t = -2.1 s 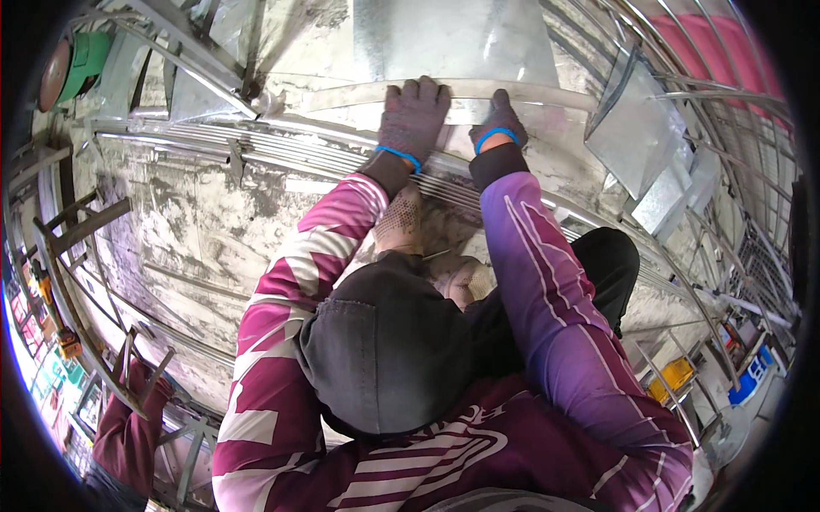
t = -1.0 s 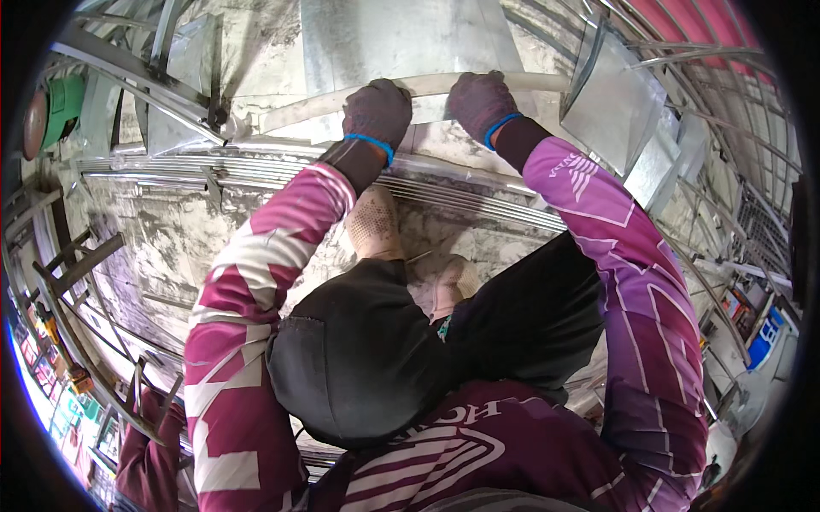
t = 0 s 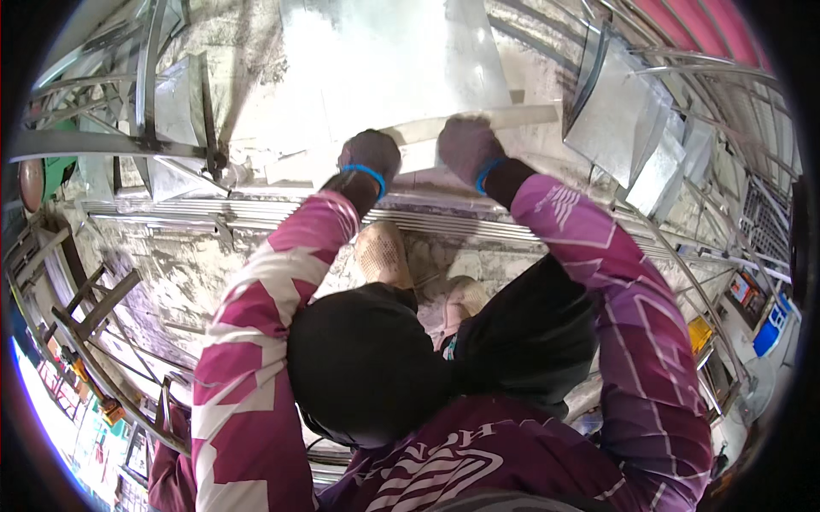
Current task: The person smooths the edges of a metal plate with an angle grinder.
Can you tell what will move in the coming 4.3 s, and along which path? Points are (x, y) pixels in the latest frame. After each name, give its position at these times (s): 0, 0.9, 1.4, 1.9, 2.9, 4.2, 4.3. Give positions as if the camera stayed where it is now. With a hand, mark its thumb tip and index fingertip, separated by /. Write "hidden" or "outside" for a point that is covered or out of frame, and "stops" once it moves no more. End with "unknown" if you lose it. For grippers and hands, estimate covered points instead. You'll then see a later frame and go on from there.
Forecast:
long flat metal ruler: (416, 131) (412, 105) (417, 96) (416, 102) (411, 104) (386, 57) (386, 56)
left hand: (385, 162)/(378, 163) (395, 251)/(396, 252) (402, 248)/(403, 251) (403, 242)/(404, 248) (287, 147)/(289, 131) (252, 137)/(244, 119) (250, 136)/(242, 117)
right hand: (456, 146)/(460, 141) (478, 124)/(475, 121) (490, 123)/(484, 116) (484, 127)/(479, 120) (479, 139)/(481, 135) (508, 133)/(517, 128) (504, 133)/(514, 126)

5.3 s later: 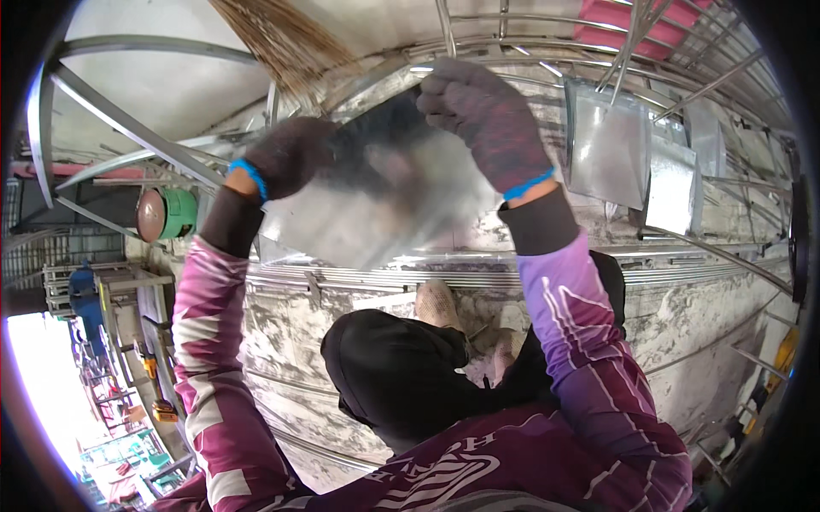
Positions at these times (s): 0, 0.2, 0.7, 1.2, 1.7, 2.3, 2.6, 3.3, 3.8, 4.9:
galvanized metal plate: (378, 186) (403, 184) (400, 188) (351, 214) (260, 249) hidden hidden (73, 154) (83, 132) (91, 99)
left hand: (323, 156)/(334, 138) (337, 160)/(355, 133) (335, 184)/(332, 133) (266, 234)/(269, 198) (132, 329)/(120, 283) unknown
right hand: (454, 91)/(440, 68) (491, 130)/(489, 111) (463, 170)/(479, 146) (411, 204)/(429, 192) (192, 177)/(263, 102) unknown

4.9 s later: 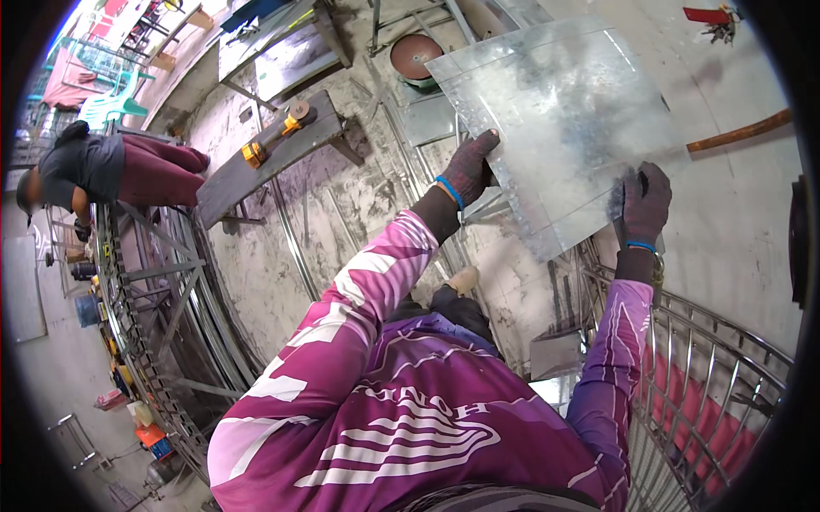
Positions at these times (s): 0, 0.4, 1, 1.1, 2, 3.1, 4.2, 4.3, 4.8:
yellow cordless angle grinder: (277, 133) (277, 133) (277, 133) (277, 133) (342, 170) (511, 376) (500, 400) (500, 403) (496, 407)
left hand: (493, 130)/(503, 135) (424, 184)/(421, 194) (301, 162)/(295, 158) (288, 145)/(279, 137) (342, 193)/(341, 182) (462, 376)/(470, 367) (453, 402)/(456, 382) (455, 403)/(457, 384) (459, 407)/(464, 389)
right hand: (631, 177)/(644, 165) (643, 178)/(654, 172) (446, 257)/(450, 244) (379, 276)/(385, 265) (346, 223)/(376, 209) (530, 376)/(529, 353) (537, 414)/(526, 381) stops

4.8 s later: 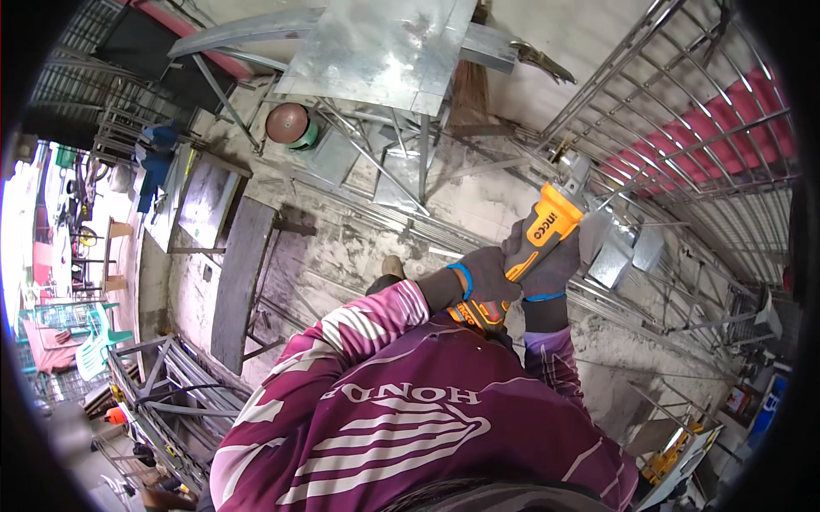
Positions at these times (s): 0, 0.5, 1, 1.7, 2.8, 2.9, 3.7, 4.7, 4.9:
galvanized metal plate: (378, 51) (378, 51) (378, 51) (378, 51) (378, 51) (378, 51) (386, 62) (398, 62) (399, 62)
yellow cordless angle grinder: (533, 246) (538, 245) (541, 245) (532, 233) (529, 125) (528, 120) (489, 66) stops
left hand: (517, 291)/(510, 278) (523, 295)/(508, 281) (521, 298)/(511, 282) (507, 292)/(514, 266) (480, 198)/(483, 191) (471, 185)/(477, 179) (400, 112)/(408, 125) (414, 120)/(416, 123) (414, 117)/(416, 130)
right hand: (581, 226)/(538, 209) (581, 219)/(543, 209) (583, 222)/(544, 209) (566, 219)/(525, 209) (528, 140)/(531, 141) (527, 133)/(530, 131) (505, 87)/(489, 67) stops

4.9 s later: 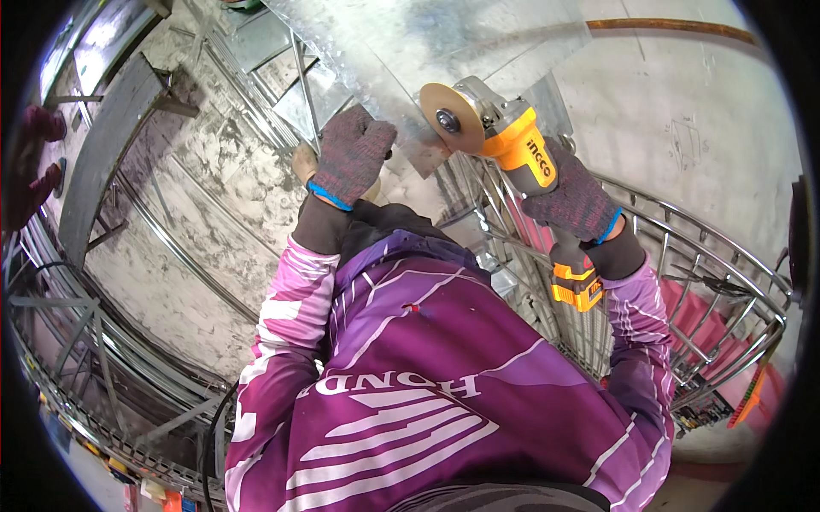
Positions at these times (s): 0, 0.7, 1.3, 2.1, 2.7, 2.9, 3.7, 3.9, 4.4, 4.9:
galvanized metal plate: (433, 45) (432, 47) (429, 44) (429, 43) (430, 43) (425, 40) stops
yellow cordless angle grinder: (532, 170) (533, 169) (532, 168) (528, 158) (523, 144) (524, 149) (521, 147) (517, 135) (515, 133) (508, 117)
left hand: (388, 132)/(378, 145) (392, 130)/(377, 145) (393, 139)/(388, 144) (399, 143)/(393, 148) (406, 151)/(408, 144) (404, 151)/(406, 148) (406, 153)/(407, 158) (414, 161)/(412, 166) (412, 159)/(413, 164) (416, 167)/(407, 173)
right hand: (525, 210)/(520, 154) (527, 206)/(522, 150) (524, 206)/(520, 147) (518, 195)/(517, 142) (511, 185)/(509, 132) (513, 186)/(511, 133) (515, 186)/(508, 128) (506, 171)/(502, 115) (500, 172)/(502, 116) (497, 159)/(505, 106)

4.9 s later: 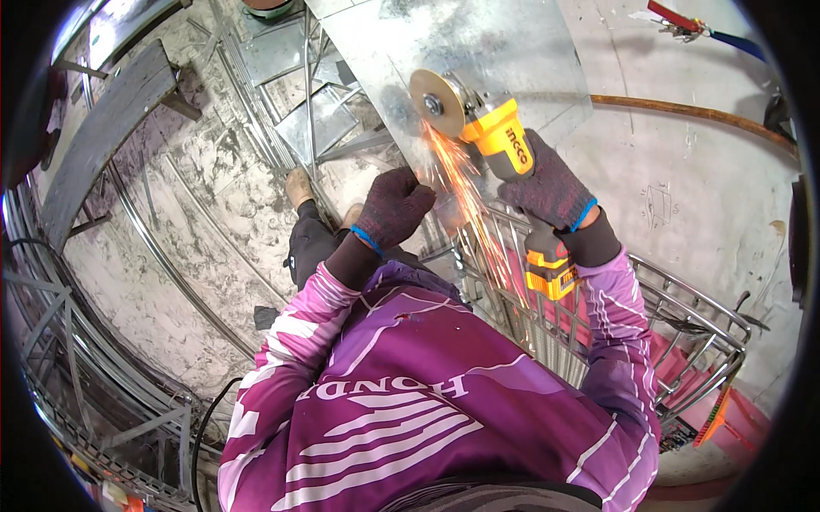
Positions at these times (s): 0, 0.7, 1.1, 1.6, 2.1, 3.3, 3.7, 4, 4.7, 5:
yellow cordless angle grinder: (510, 159) (508, 148) (508, 148) (507, 147) (497, 127) (489, 109) (494, 122) (482, 94) (479, 87) (477, 85)
left hand: (429, 195)/(418, 199) (430, 198)/(419, 205) (433, 199)/(422, 204) (432, 196)/(422, 205) (434, 208)/(421, 213) (438, 216)/(423, 219) (437, 210)/(421, 204) (437, 218)/(420, 220) stops
right hand: (499, 192)/(507, 150) (499, 179)/(500, 132) (497, 182)/(498, 138) (493, 180)/(500, 141) (487, 160)/(488, 117) (474, 143)/(484, 104) (483, 159)/(486, 118) (470, 133)/(480, 95) (466, 123)/(471, 83) (465, 125)/(475, 85)

